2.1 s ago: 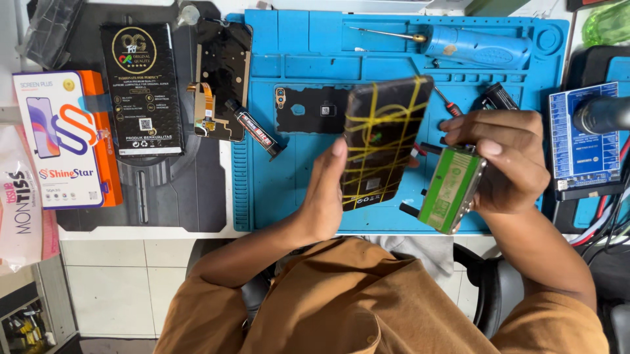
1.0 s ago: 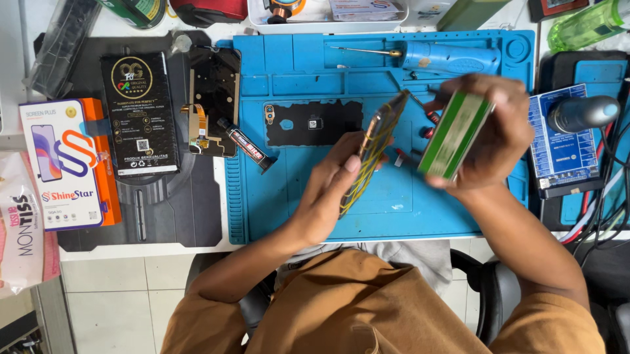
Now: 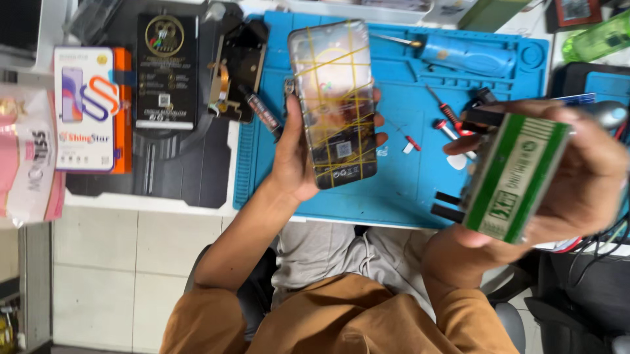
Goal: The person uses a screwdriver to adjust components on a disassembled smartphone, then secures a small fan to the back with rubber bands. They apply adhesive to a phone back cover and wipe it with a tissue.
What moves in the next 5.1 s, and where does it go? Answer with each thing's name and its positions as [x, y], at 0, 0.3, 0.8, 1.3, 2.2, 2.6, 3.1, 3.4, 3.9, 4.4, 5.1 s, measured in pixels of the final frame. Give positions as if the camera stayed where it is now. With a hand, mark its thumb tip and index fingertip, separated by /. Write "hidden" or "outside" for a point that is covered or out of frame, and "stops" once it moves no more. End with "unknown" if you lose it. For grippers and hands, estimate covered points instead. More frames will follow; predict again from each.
smartphone wrapped in yellow rubber bands: [334, 104] [336, 101] [346, 91] [337, 66] [378, 83] [406, 117] [411, 122] [395, 104] [404, 114] [412, 137] [393, 114]
small green and black fan unit: [512, 177] [478, 185] [444, 148] [422, 156] [405, 167] [515, 121] [505, 129] [479, 119] [457, 151] [515, 132] [451, 138]
left hand: [288, 94]/[362, 83] [293, 96]/[358, 82] [303, 89]/[361, 62] [296, 65]/[353, 44] [357, 89]/[384, 74] [395, 123]/[407, 99] [399, 129]/[414, 108] [362, 96]/[408, 94] [394, 121]/[412, 99] [403, 141]/[420, 117] [365, 109]/[407, 101]
right hand: [457, 234]/[567, 113] [449, 240]/[523, 138] [416, 185]/[485, 117] [405, 184]/[456, 117] [399, 190]/[433, 123] [455, 150]/[545, 102] [457, 159]/[548, 98] [450, 151]/[515, 92] [435, 186]/[484, 110] [460, 167]/[549, 105] [417, 171]/[480, 103]

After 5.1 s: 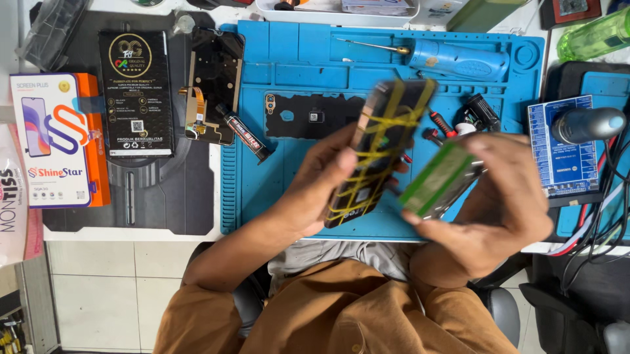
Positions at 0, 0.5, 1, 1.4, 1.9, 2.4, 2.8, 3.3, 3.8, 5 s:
smartphone wrapped in yellow rubber bands: [377, 152] [381, 154] [373, 156] [388, 165] [380, 160] [357, 140] [394, 178] [355, 140] [367, 144] [391, 173]
small green and black fan unit: [442, 182] [456, 226] [441, 188] [457, 238] [468, 183] [397, 243] [499, 200] [430, 194] [411, 244] [510, 183]
left hand: [345, 156]/[393, 132] [360, 157]/[392, 127] [340, 158]/[387, 125] [373, 169]/[396, 136] [362, 160]/[394, 131] [326, 133]/[374, 119] [387, 175]/[405, 149] [324, 135]/[370, 115] [346, 139]/[380, 120] [384, 171]/[404, 142]
right hand: [405, 215]/[474, 145] [421, 263]/[488, 176] [408, 223]/[478, 155] [421, 276]/[480, 181] [409, 216]/[504, 152] [387, 268]/[417, 191] [432, 228]/[545, 158] [395, 226]/[458, 158] [407, 278]/[440, 192] [457, 231]/[550, 152]

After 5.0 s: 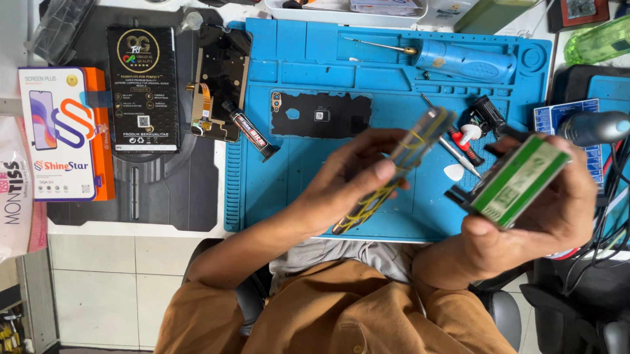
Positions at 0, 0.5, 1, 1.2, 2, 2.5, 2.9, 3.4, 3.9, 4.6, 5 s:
smartphone wrapped in yellow rubber bands: [394, 170] [387, 163] [370, 143] [391, 168] [395, 175] [383, 159] [385, 164] [391, 168] [384, 164] [387, 165] [391, 173]
small green and black fan unit: [514, 181] [450, 218] [410, 241] [468, 197] [507, 180] [434, 223] [469, 191] [496, 171] [419, 217] [432, 209] [482, 186]
left hand: [386, 168]/[407, 139] [380, 158]/[400, 137] [354, 135]/[384, 123] [386, 162]/[407, 141] [390, 167]/[413, 150] [372, 147]/[401, 140] [377, 153]/[404, 148] [384, 156]/[408, 151] [376, 149]/[404, 143] [381, 153]/[406, 147] [389, 171]/[408, 146]
right hand: [459, 228]/[554, 150] [424, 256]/[480, 171] [412, 275]/[439, 192] [422, 238]/[499, 155] [454, 222]/[549, 144] [406, 261]/[464, 167] [433, 231]/[503, 156] [438, 212]/[531, 144] [402, 248]/[447, 170] [408, 243]/[462, 162] [440, 220]/[520, 148]

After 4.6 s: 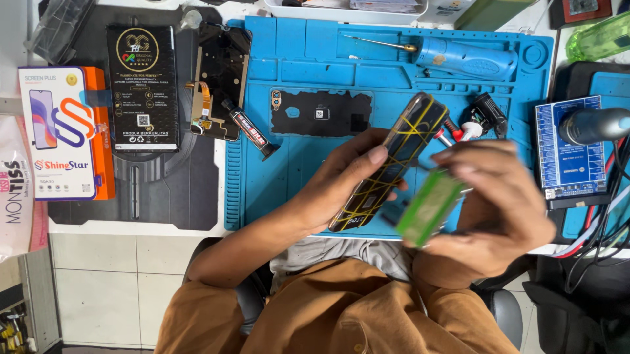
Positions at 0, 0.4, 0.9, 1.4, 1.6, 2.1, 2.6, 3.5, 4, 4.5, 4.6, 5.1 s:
smartphone wrapped in yellow rubber bands: [388, 163] [392, 172] [397, 174] [370, 150] [374, 148] [375, 151] [402, 187] [379, 206] [348, 210] [345, 207] [351, 208] [329, 204]
small green and black fan unit: [432, 207] [482, 184] [524, 166] [453, 178] [429, 213] [480, 165] [533, 177] [465, 196] [378, 214] [360, 214] [334, 207] [334, 207]
left hand: [381, 151]/[406, 145] [390, 170]/[409, 144] [399, 187]/[406, 140] [342, 140]/[386, 118] [358, 139]/[386, 121] [360, 142]/[389, 127] [407, 188]/[414, 142] [384, 239]/[371, 166] [344, 231]/[322, 169] [340, 234]/[319, 175] [333, 236]/[313, 172] [310, 232]/[289, 167]
right hand: [408, 242]/[462, 160] [441, 219]/[521, 146] [471, 210]/[559, 142] [432, 222]/[479, 144] [416, 249]/[454, 161] [452, 213]/[507, 139] [506, 229]/[564, 142] [447, 227]/[487, 165] [364, 241]/[374, 192] [355, 246]/[359, 186] [385, 217]/[401, 164] [479, 140]/[494, 109]

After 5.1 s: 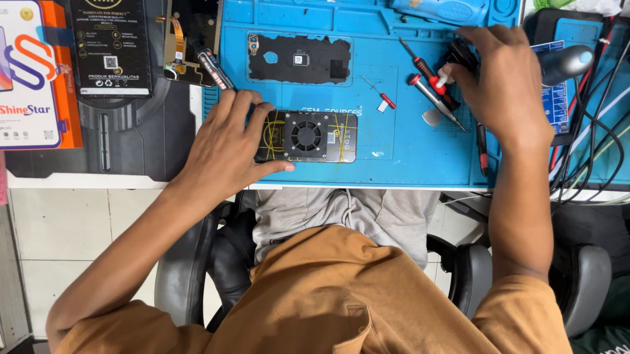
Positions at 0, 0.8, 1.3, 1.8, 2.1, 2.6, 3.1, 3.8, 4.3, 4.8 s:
black phone back cover: [299, 59] [303, 63] [321, 46] [418, 143] [427, 131] stops
black adhesive tube with white nozzle: [460, 57] [485, 70] [459, 100] [508, 135] [452, 172] [441, 198] [555, 180] [470, 169] [481, 204] [486, 203]
small white tube cap: [443, 78] [443, 72] [426, 96] [484, 117] [433, 168] [417, 187] [392, 144] [391, 70] stops
left hand: [290, 173]/[264, 105] [293, 84]/[289, 36] [315, 63]/[299, 35] [414, 146]/[420, 112] [439, 180]/[450, 162] [420, 191]/[424, 175] [405, 145]/[396, 141] [421, 158]/[427, 123] [456, 197]/[470, 172] [466, 196]/[472, 164]
right hand: [451, 70]/[463, 34] [470, 68]/[498, 49] [452, 99]/[466, 87] [508, 129]/[521, 113] [447, 174]/[463, 154] [430, 192]/[444, 182] [532, 171]/[554, 167] [479, 169]/[477, 151] [482, 192]/[495, 176] [482, 206]/[493, 184]

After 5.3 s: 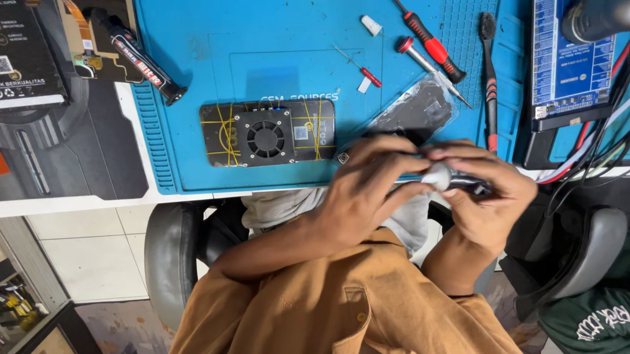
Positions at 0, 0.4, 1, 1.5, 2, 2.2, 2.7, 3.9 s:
black phone back cover: [407, 120] [400, 138] [411, 135] [416, 123] [412, 120] stops
black adhesive tube with white nozzle: [461, 182] [485, 137] [468, 122] [419, 136] [399, 142] [392, 143] [384, 147] [405, 147]
left hand: [422, 191]/[416, 151] [384, 185]/[372, 118] [390, 177]/[378, 111] [377, 198]/[380, 162] [365, 189]/[374, 162] [365, 191]/[376, 163] [366, 193]/[376, 167] [367, 194]/[380, 167]
right hand: [447, 180]/[458, 155] [468, 143]/[490, 115] [451, 125]/[474, 103] [408, 144]/[425, 120] [396, 146]/[401, 124] [397, 152]/[395, 129] [390, 153]/[388, 131] [408, 147]/[405, 131]

